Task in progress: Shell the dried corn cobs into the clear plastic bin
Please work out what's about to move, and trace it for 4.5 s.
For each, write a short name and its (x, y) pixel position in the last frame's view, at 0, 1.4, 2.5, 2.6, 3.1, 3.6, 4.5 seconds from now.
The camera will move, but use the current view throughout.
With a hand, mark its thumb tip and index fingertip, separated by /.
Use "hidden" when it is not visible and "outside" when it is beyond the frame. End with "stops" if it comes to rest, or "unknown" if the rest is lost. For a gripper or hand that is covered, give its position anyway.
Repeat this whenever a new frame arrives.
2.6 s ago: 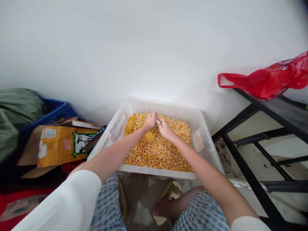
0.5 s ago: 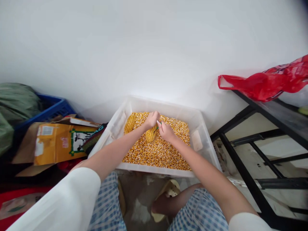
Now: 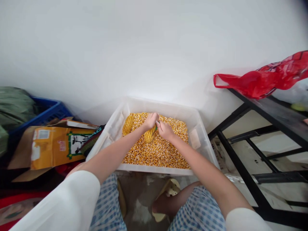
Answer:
right hand: (157, 123)/(157, 126) (155, 125)/(155, 125) (153, 128)/(155, 129) (153, 128)/(155, 129) (153, 128)/(154, 129) (154, 127)/(154, 126) (157, 125)/(156, 128)

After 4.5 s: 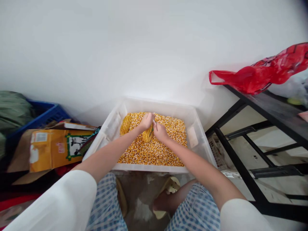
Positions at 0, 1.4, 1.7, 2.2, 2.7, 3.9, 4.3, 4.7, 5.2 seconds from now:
green-handled screwdriver: (155, 122) (153, 123) (153, 124) hidden hidden (150, 120) (154, 131) (154, 128) (154, 125)
left hand: (152, 114)/(155, 121) (151, 112)/(154, 120) (151, 114)/(154, 121) (152, 116)/(155, 123) (156, 118)/(155, 124) (149, 109)/(151, 118) (141, 111)/(142, 115) unknown
right hand: (154, 124)/(153, 127) (151, 125)/(152, 124) (152, 126)/(153, 125) (152, 127)/(153, 125) (153, 128)/(154, 125) (150, 125)/(151, 126) (153, 129)/(157, 133) (159, 114)/(158, 120) (156, 125)/(157, 128)

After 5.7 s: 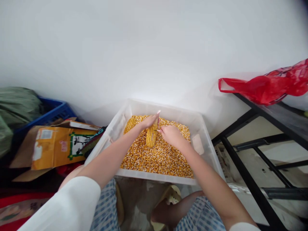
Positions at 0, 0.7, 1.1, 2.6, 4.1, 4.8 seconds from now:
yellow dried corn cob: (152, 134) (150, 134) (150, 135) (154, 137) (156, 141) (151, 135)
left hand: (159, 113)/(159, 124) (155, 113)/(156, 122) (155, 113)/(156, 122) (163, 117)/(162, 127) (169, 122)/(165, 131) (157, 114)/(159, 122)
right hand: (160, 130)/(162, 132) (160, 131)/(163, 133) (160, 131)/(162, 132) (163, 136)/(166, 138) (164, 141)/(165, 141) (162, 129)/(165, 133)

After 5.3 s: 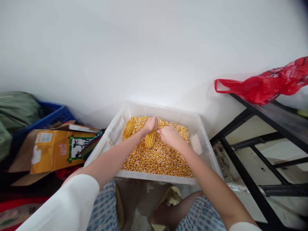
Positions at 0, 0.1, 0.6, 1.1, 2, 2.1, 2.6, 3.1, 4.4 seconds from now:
green-handled screwdriver: (158, 130) (158, 132) (164, 133) stops
left hand: (157, 116)/(158, 124) (158, 117)/(159, 125) (164, 124)/(162, 131) (162, 121)/(162, 129) (165, 124)/(163, 131) (168, 127)/(165, 134) (164, 123)/(163, 130) stops
right hand: (159, 133)/(161, 135) (159, 135)/(160, 137) (164, 135)/(167, 139) (168, 133)/(171, 139) (166, 136)/(169, 141) (167, 136)/(171, 142) (169, 133)/(171, 139) (168, 133)/(169, 137) (167, 135)/(170, 141)

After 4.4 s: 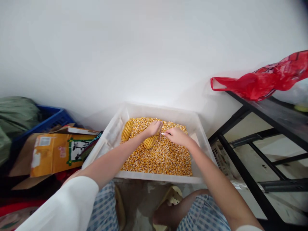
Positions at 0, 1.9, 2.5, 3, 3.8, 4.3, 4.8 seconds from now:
yellow dried corn cob: (151, 140) hidden (153, 142) (152, 138) (154, 143) (156, 143) (153, 125)
green-handled screwdriver: (162, 133) (157, 132) (165, 135) (162, 132) (166, 144) (168, 152) (172, 122)
right hand: (164, 135)/(168, 140) (158, 135)/(161, 138) (164, 139)/(168, 142) (164, 132)/(167, 138) (166, 139)/(169, 142) (168, 152)/(172, 153) (169, 121)/(166, 127)

